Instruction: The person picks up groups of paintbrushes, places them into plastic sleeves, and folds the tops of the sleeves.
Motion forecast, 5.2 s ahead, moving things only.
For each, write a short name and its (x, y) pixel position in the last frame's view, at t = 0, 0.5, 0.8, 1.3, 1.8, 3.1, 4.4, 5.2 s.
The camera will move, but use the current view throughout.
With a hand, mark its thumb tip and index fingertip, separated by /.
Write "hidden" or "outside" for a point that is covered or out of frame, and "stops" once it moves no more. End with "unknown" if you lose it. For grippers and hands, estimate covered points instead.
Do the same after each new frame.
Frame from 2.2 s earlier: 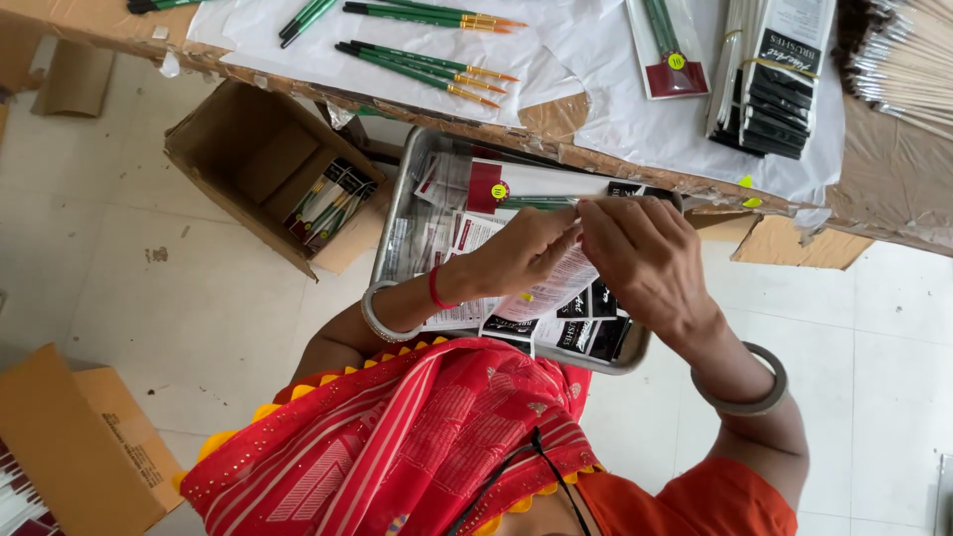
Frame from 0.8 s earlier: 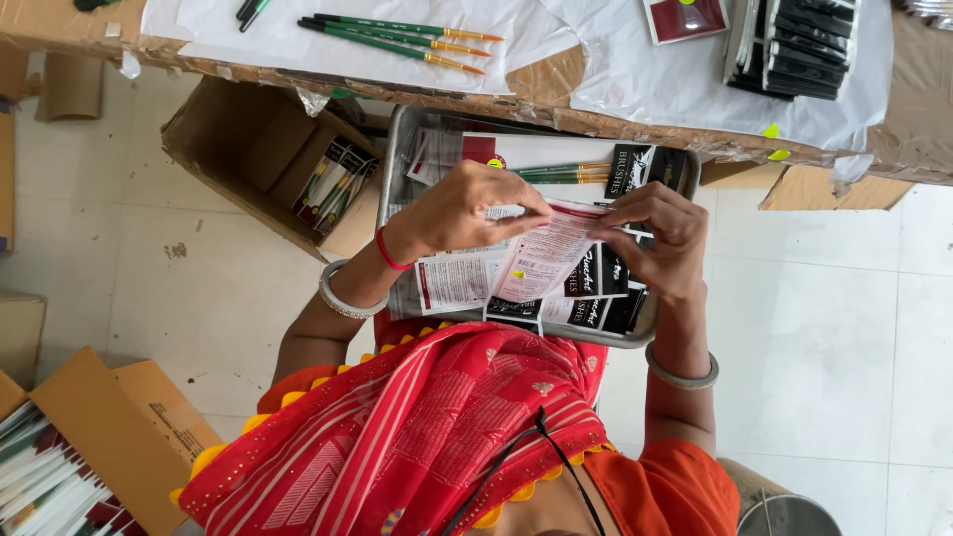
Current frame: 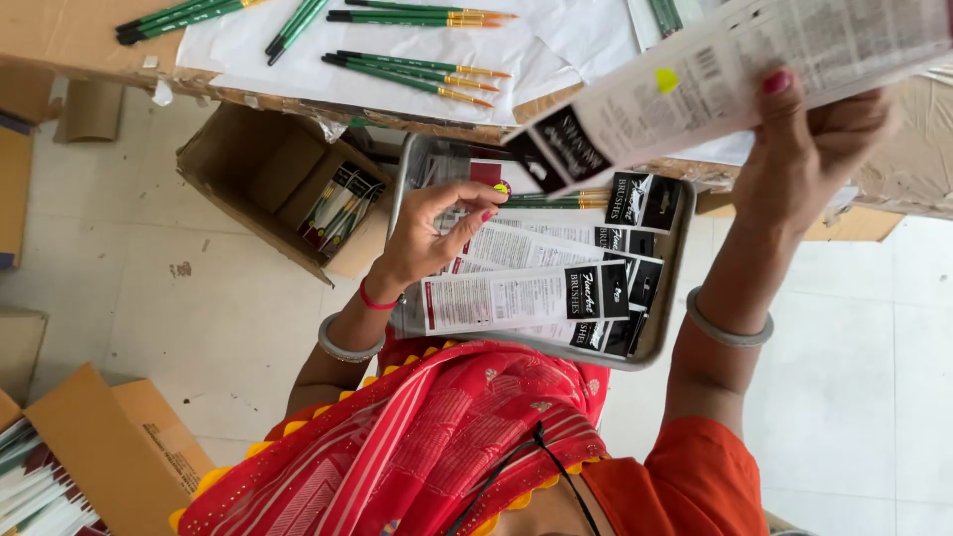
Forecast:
plastic brush sleeve with printed card: (730, 74) (649, 108) (638, 115) outside outside stops
stack of empty plastic sleeves: hidden hidden hidden hidden hidden outside hidden (402, 201)
small yellow sticker: (666, 79) (561, 145) (546, 148) (297, 160) hidden hidden hidden hidden
left hand: (487, 213)/(497, 200) (560, 173)/(556, 145) (563, 164)/(556, 149) (302, 167)/(296, 151) (231, 271)/(242, 275) outside (664, 322)/(728, 284) (390, 183)/(382, 164)
right hand: (800, 81)/(861, 71) (664, 107)/(677, 107) (639, 133)/(650, 122) (877, 22)/(909, 6) (838, 46)/(837, 9) outside unknown

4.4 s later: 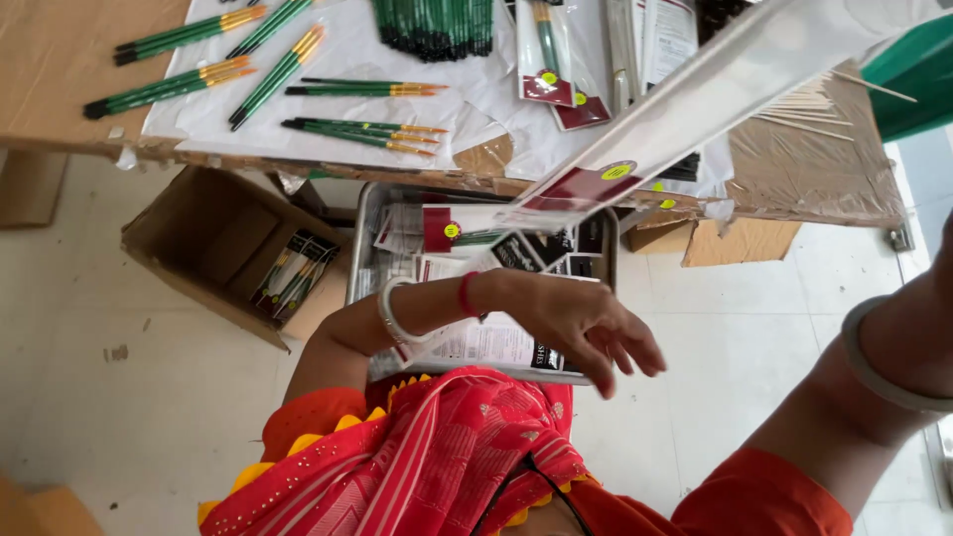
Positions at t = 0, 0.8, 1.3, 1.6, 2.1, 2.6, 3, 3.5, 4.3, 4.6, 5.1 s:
stack of empty plastic sleeves: hidden (360, 279) (362, 295) (347, 303) (330, 313) (180, 311) (392, 263) (434, 268) (451, 301) (437, 320) (425, 319)
metal tray: (484, 283) (484, 283) (484, 283) (484, 283) (510, 308) (449, 303) stops
left hand: (611, 377)/(659, 338) (347, 262)/(339, 245) (355, 294)/(352, 273) (351, 307)/(346, 290) (324, 315)/(323, 303) (180, 289)/(179, 271) (326, 213)/(348, 203) (437, 281)/(446, 245) (460, 277)/(452, 237) (443, 320)/(439, 286) (430, 316)/(431, 292)

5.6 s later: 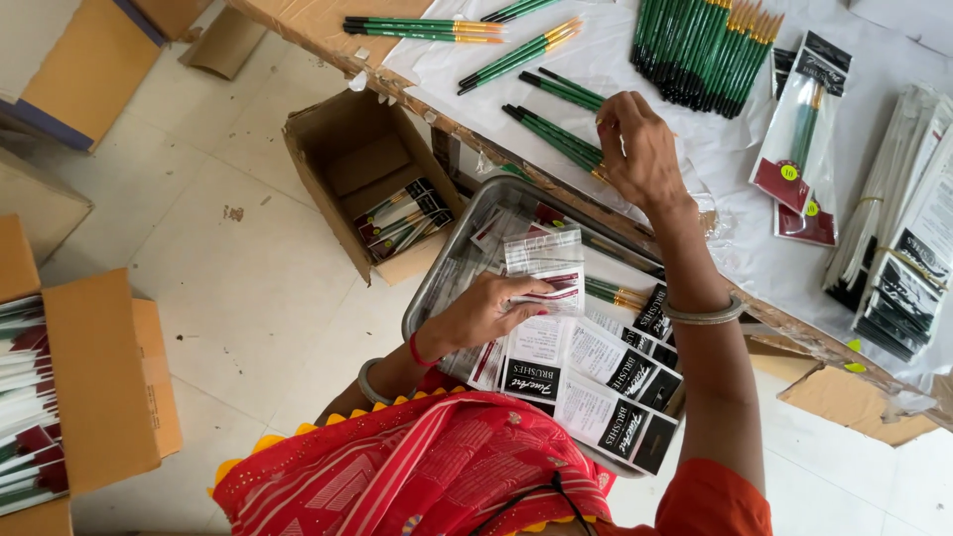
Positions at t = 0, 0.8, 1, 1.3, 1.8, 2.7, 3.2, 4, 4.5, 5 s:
stack of empty plastic sleeves: (539, 316) (540, 310) (571, 329) (573, 324) (582, 304) (608, 284) (584, 276) (639, 287) (639, 267) (653, 275)
plastic brush sleeve with printed card: hidden hidden hidden hidden hidden hidden (611, 305) (601, 317) (612, 331) (624, 338)
bunch of green paintbrushes: (566, 141) (526, 122) (532, 117) (704, 92) (778, 203) (643, 274) hidden hidden hidden hidden
left hand: (543, 314)/(553, 294) (543, 328)/(555, 306) (562, 355)/(574, 337) (569, 357)/(585, 345) (600, 284)/(624, 259) (618, 293)/(614, 276) (579, 260)/(595, 228) (612, 317)/(633, 312) (621, 303)/(641, 288) (633, 326)/(647, 315)
right hand: (607, 125)/(603, 125) (536, 134)/(534, 97) (547, 133)/(564, 117) (674, 121)/(657, 109) (704, 224)/(712, 212) (672, 314)/(693, 293) (590, 333)/(586, 326) (652, 314)/(666, 320) (657, 318)/(674, 320) (647, 317)/(653, 299)

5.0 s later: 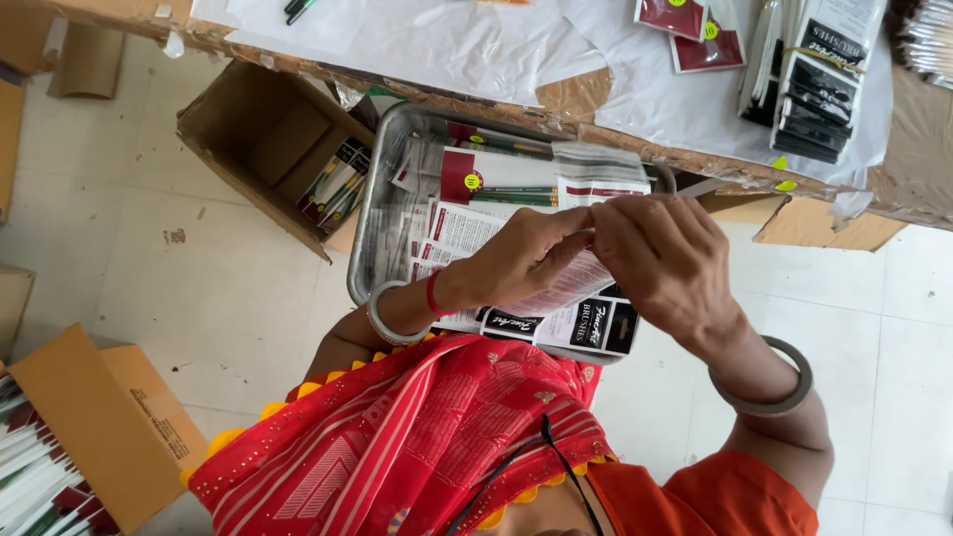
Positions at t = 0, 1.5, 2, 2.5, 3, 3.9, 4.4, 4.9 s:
stack of empty plastic sleeves: (599, 179) (523, 184) (479, 174) (524, 209) (507, 251) (481, 245) (491, 237) (517, 234)
plastic brush sleeve with printed card: (566, 275) (528, 275) (924, 134) outside stops
bunch of green paintbrushes: outside outside outside outside outside outside outside (689, 64)
left hand: (591, 242)/(603, 225) (520, 246)/(512, 232) (498, 212)/(493, 145) (545, 246)/(543, 181) (500, 226)/(492, 177) (486, 216)/(495, 198) (491, 206)/(500, 189) (537, 200)/(539, 181)
right hand: (603, 228)/(603, 208) (592, 245)/(603, 225) (819, 134)/(839, 116) (570, 170)/(555, 195) (514, 277)/(510, 267) outside (608, 4)/outside (600, 125)/(597, 108)

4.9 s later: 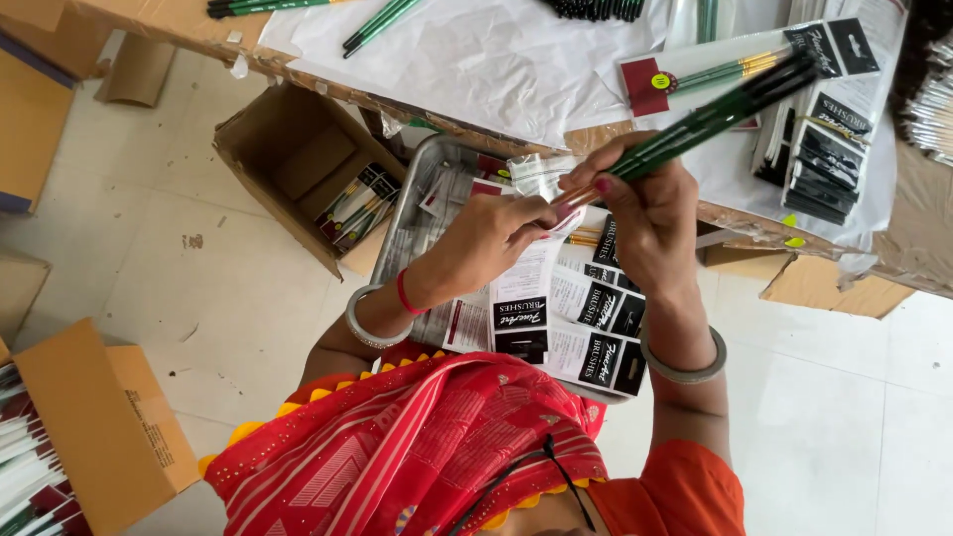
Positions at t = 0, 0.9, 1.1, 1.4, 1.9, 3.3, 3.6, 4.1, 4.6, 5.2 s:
stack of empty plastic sleeves: (527, 268) (535, 233) (544, 242) (541, 248) (618, 282) (536, 287) (564, 284) (586, 224) (552, 198) (535, 214)
plastic brush sleeve with printed card: hidden hidden hidden hidden hidden (566, 290) (579, 293) (567, 304) (548, 311) (551, 314)
bunch of green paintbrushes: (688, 131) (595, 203) (597, 194) hidden hidden hidden hidden hidden hidden hidden
left hand: (547, 237)/(551, 220) (572, 232)/(590, 185) (571, 238)/(587, 191) (570, 237)/(595, 181) (587, 325)/(631, 268) (532, 235)/(523, 179) (552, 291)/(581, 254) (569, 253)/(580, 250) (572, 261)/(588, 231) (548, 266)/(572, 242)
right hand: (609, 175)/(607, 160) (599, 183)/(689, 128) (598, 188)/(645, 134) (573, 215)/(570, 186) (611, 314)/(643, 234) (537, 317)/(577, 270) (542, 314)/(620, 257) (582, 304)/(630, 273) (573, 251)/(579, 224) (687, 283)/(691, 259)

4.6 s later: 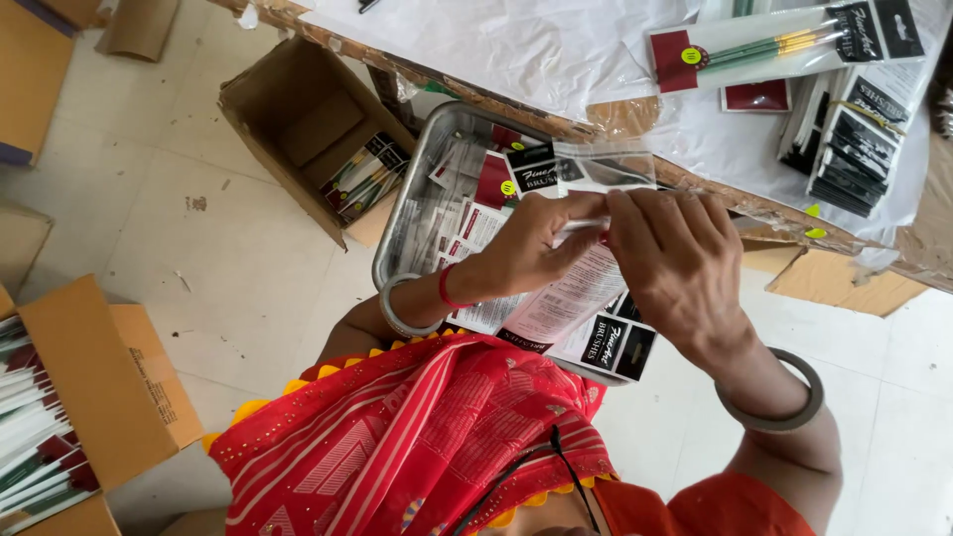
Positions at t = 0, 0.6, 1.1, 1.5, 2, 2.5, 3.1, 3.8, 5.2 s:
stack of empty plastic sleeves: (588, 171) (570, 187) (567, 201) (574, 180) (547, 213) (570, 198) (491, 259) (476, 227) (570, 225)
plastic brush sleeve with printed card: (569, 290) (572, 294) (565, 310) (559, 291) (923, 120) (783, 29) (783, 29) (783, 29) hidden
left hand: (605, 239)/(624, 208) (581, 243)/(607, 219) (564, 269)/(584, 255) (556, 254)/(553, 245) (562, 233)/(573, 170) (574, 257)/(584, 211) (486, 228)/(488, 212) (471, 206)/(477, 193) (551, 224)/(553, 203)
right hand: (609, 228)/(619, 199) (722, 267)/(729, 243) (650, 262)/(651, 265) (619, 271)/(627, 251) (888, 201)/(904, 194) (630, 169)/(614, 189) (452, 26)/(433, 15) outside unknown

